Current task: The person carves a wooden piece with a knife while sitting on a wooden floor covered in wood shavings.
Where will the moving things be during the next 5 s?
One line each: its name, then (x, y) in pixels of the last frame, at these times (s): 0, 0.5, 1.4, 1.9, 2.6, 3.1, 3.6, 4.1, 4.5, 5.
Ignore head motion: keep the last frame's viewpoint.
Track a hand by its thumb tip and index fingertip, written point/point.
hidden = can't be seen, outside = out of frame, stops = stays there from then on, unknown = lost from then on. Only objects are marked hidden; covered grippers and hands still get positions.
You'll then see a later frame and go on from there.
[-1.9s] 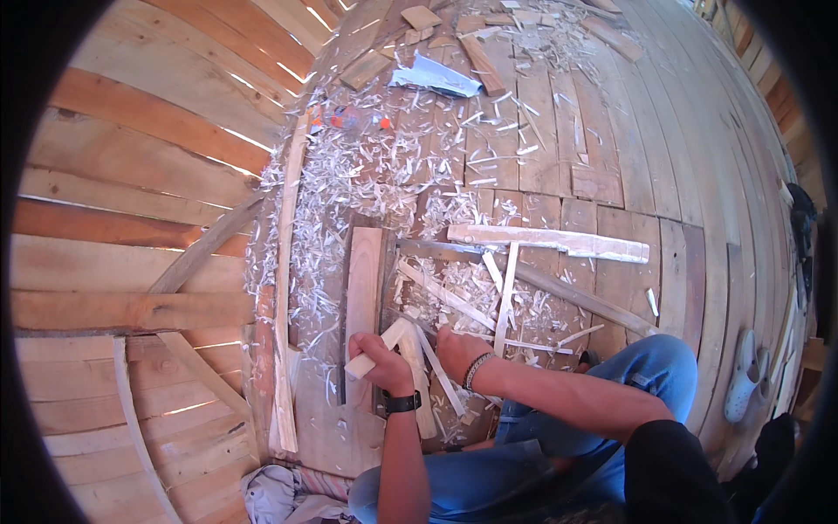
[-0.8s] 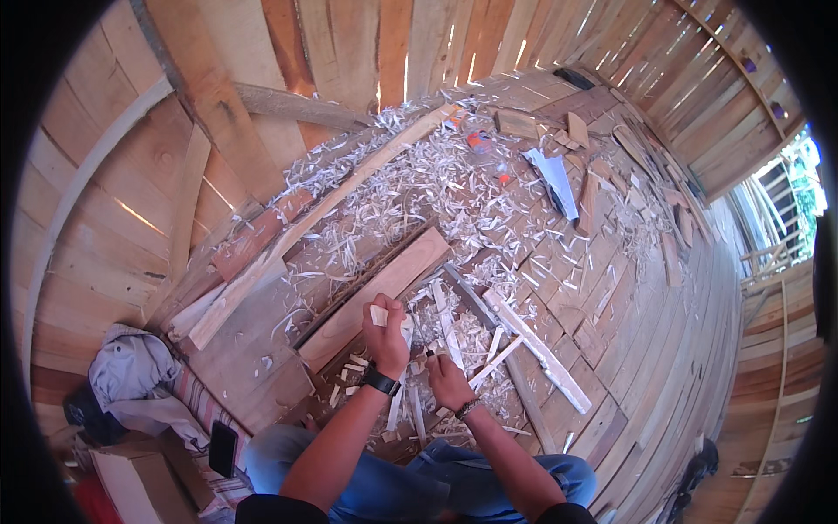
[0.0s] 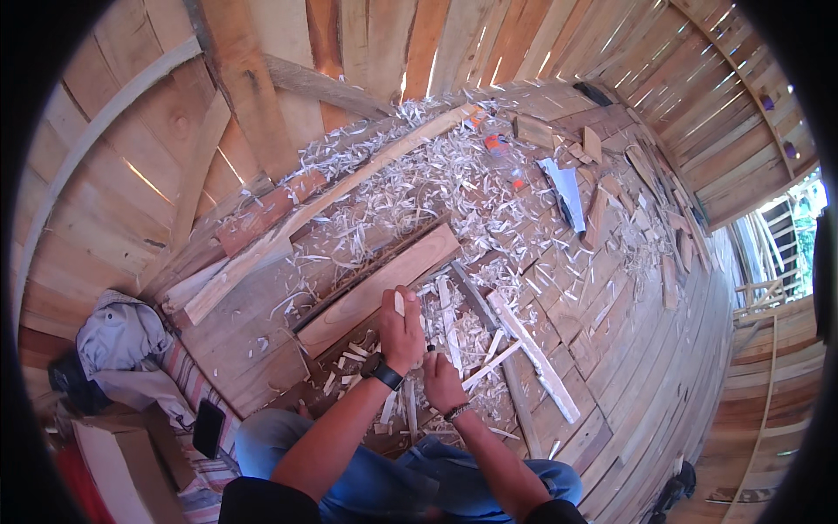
pale carved wooden slat: (402, 307) (404, 308) (407, 309) (402, 306) (406, 310) (402, 307) (401, 295) (456, 331) (459, 349) (464, 341)
curved knife with wooden handle: (431, 348) (431, 349) (423, 344) (421, 337) (426, 331) (418, 327) (460, 304) (586, 299) (598, 300) (599, 300)
left hand: (408, 292)/(411, 298) (412, 296)/(414, 304) (394, 291)/(400, 299) (386, 286)/(391, 301) (392, 292)/(392, 305) (379, 284)/(381, 300) (355, 269)/(367, 281) (368, 293)/(376, 303) (342, 296)/(358, 310) (345, 301)/(364, 300)
right hand: (429, 354)/(433, 365) (428, 356)/(432, 367) (422, 353)/(426, 366) (427, 346)/(426, 359) (426, 349)/(423, 364) (423, 348)/(421, 364) (455, 326)/(438, 344) (532, 326)/(549, 330) (541, 352)/(564, 346) (554, 344)/(569, 342)

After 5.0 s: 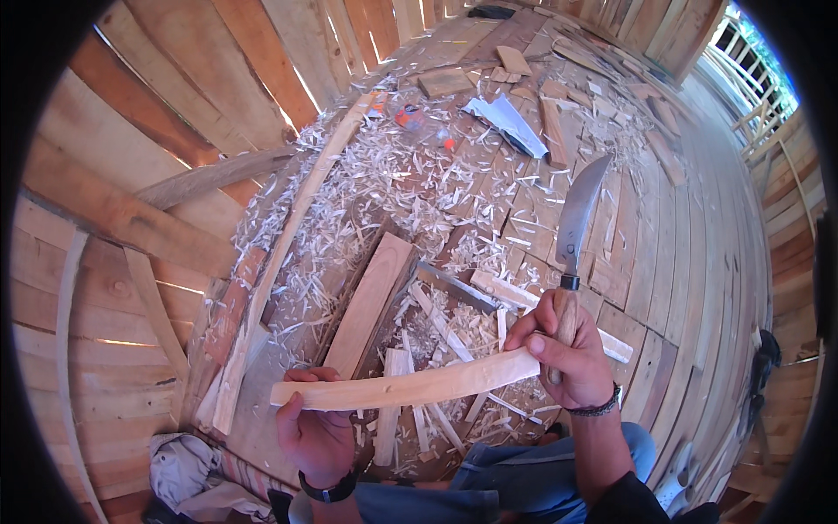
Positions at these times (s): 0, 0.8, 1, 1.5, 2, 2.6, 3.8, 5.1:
pale carved wooden slat: (411, 389) (399, 383) (391, 377) (391, 370) (397, 358) (401, 353) (450, 352) (407, 323)
curved knife with wooden handle: (570, 258) (555, 266) (577, 262) (600, 261) (607, 250) (612, 250) (573, 240) (438, 323)
left hand: (286, 393)/(307, 381) (274, 378)/(308, 381) (273, 376)/(306, 377) (274, 375)/(308, 376) (273, 379)/(302, 377) (287, 378)/(315, 376) (431, 411)/(452, 401) (402, 391)/(410, 363)
right hand: (528, 344)/(552, 328) (519, 353)/(541, 334) (524, 354)/(549, 334) (515, 347)/(549, 330) (527, 326)/(559, 313) (539, 316)/(569, 303) (529, 290)/(541, 289) (471, 328)/(492, 322)

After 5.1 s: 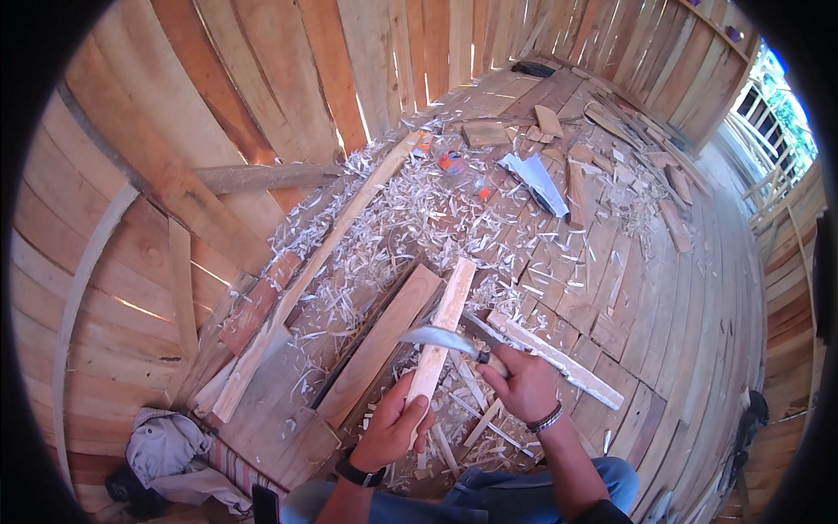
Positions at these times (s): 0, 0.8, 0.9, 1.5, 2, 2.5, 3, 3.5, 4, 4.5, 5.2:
pale carved wooden slat: (439, 341) (459, 367) (466, 367) (415, 364) (409, 367) stops
curved knife with wooden handle: (462, 346) (503, 312) (516, 310) (445, 366) (427, 374) (429, 374) (426, 372) (418, 372) (420, 375) (429, 368) (431, 369)
left hand: (426, 398)/(435, 376) (441, 411)/(442, 380) (438, 416)/(443, 383) (398, 372)/(400, 369) (389, 369)/(391, 368) (389, 373)/(391, 371) (386, 374)/(389, 371) (389, 376)/(392, 375) stops
right hand: (491, 353)/(508, 351) (484, 345)/(483, 347) (489, 342)/(496, 350) (441, 374)/(446, 382) (441, 396)/(451, 396) (437, 398)/(447, 399) (434, 395)/(446, 398) (432, 394)/(444, 397) (433, 394)/(443, 397) stops

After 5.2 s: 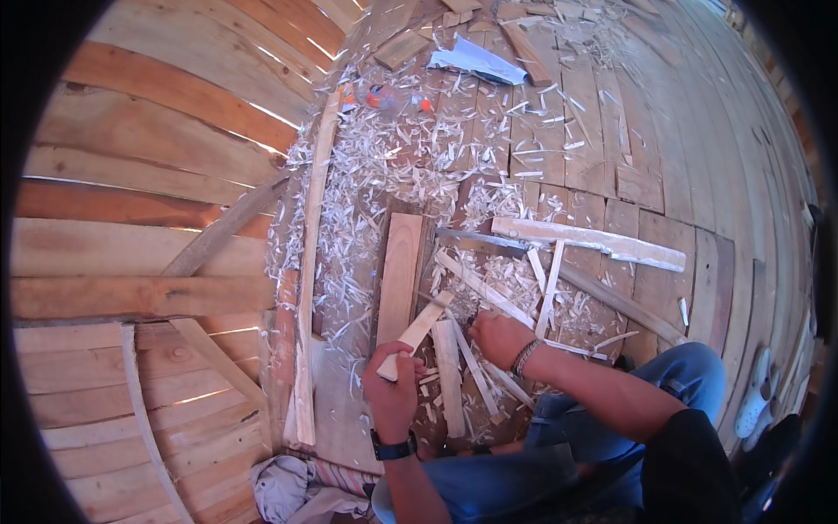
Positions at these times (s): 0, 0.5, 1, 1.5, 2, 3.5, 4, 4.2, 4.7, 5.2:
pale carved wooden slat: (415, 333) (415, 335) (432, 340) (432, 335) (427, 334) stops
curved knife with wooden handle: (458, 314) (458, 318) (465, 322) (471, 316) (472, 318) (469, 316) (449, 329) (451, 325) (450, 326) (454, 319)

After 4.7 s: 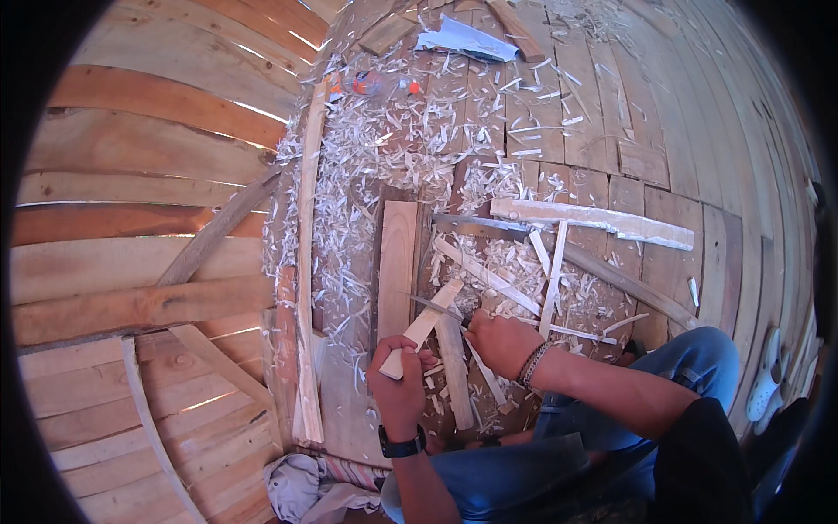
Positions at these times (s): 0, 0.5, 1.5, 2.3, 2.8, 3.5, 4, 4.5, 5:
curved knife with wooden handle: (452, 314) (455, 307) (481, 296) (476, 304) (471, 309) (475, 309) (462, 315) (460, 328) (460, 327)
left hand: (406, 346)/(412, 345) (408, 346)/(415, 344) (408, 343)/(416, 340) (405, 343)/(413, 341) (408, 344)/(414, 343) (412, 346)/(417, 344) (411, 348)/(417, 346) (412, 351)/(415, 349) (426, 360)/(423, 358)
right hand: (480, 323)/(494, 319) (479, 324)/(495, 316) (489, 319)/(504, 312) (496, 319)/(505, 314) (490, 327)/(500, 324) (497, 324)/(505, 320) (492, 333)/(502, 337) (481, 349)/(495, 347) (484, 349)/(498, 343)

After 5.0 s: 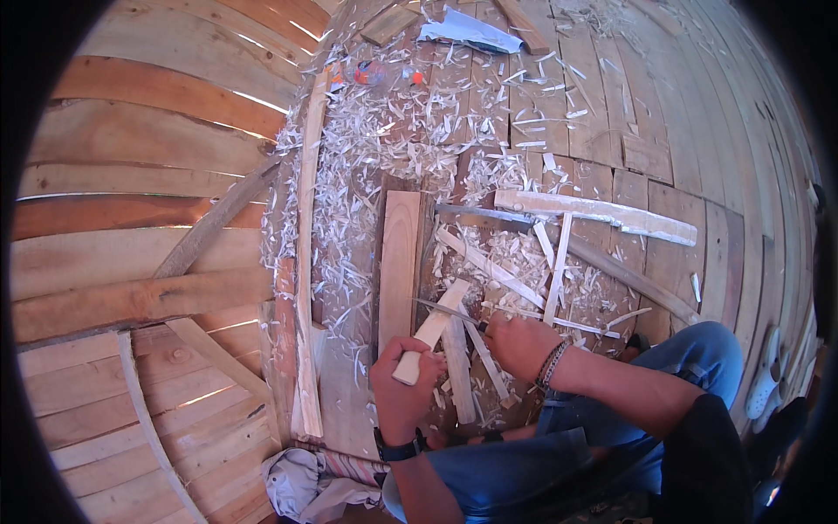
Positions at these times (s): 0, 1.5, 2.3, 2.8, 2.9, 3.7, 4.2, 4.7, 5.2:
curved knife with wooden handle: (465, 318) (459, 320) (465, 315) (458, 322) (470, 306) (457, 318) (470, 318) (479, 328) (487, 315)
left hand: (430, 353)/(427, 350) (432, 350)/(428, 348) (429, 348)/(424, 346) (429, 347)/(424, 345) (430, 347)/(424, 345) (430, 347)/(424, 346) (441, 351)/(430, 346) (453, 356)/(441, 353) (453, 355)/(439, 350)

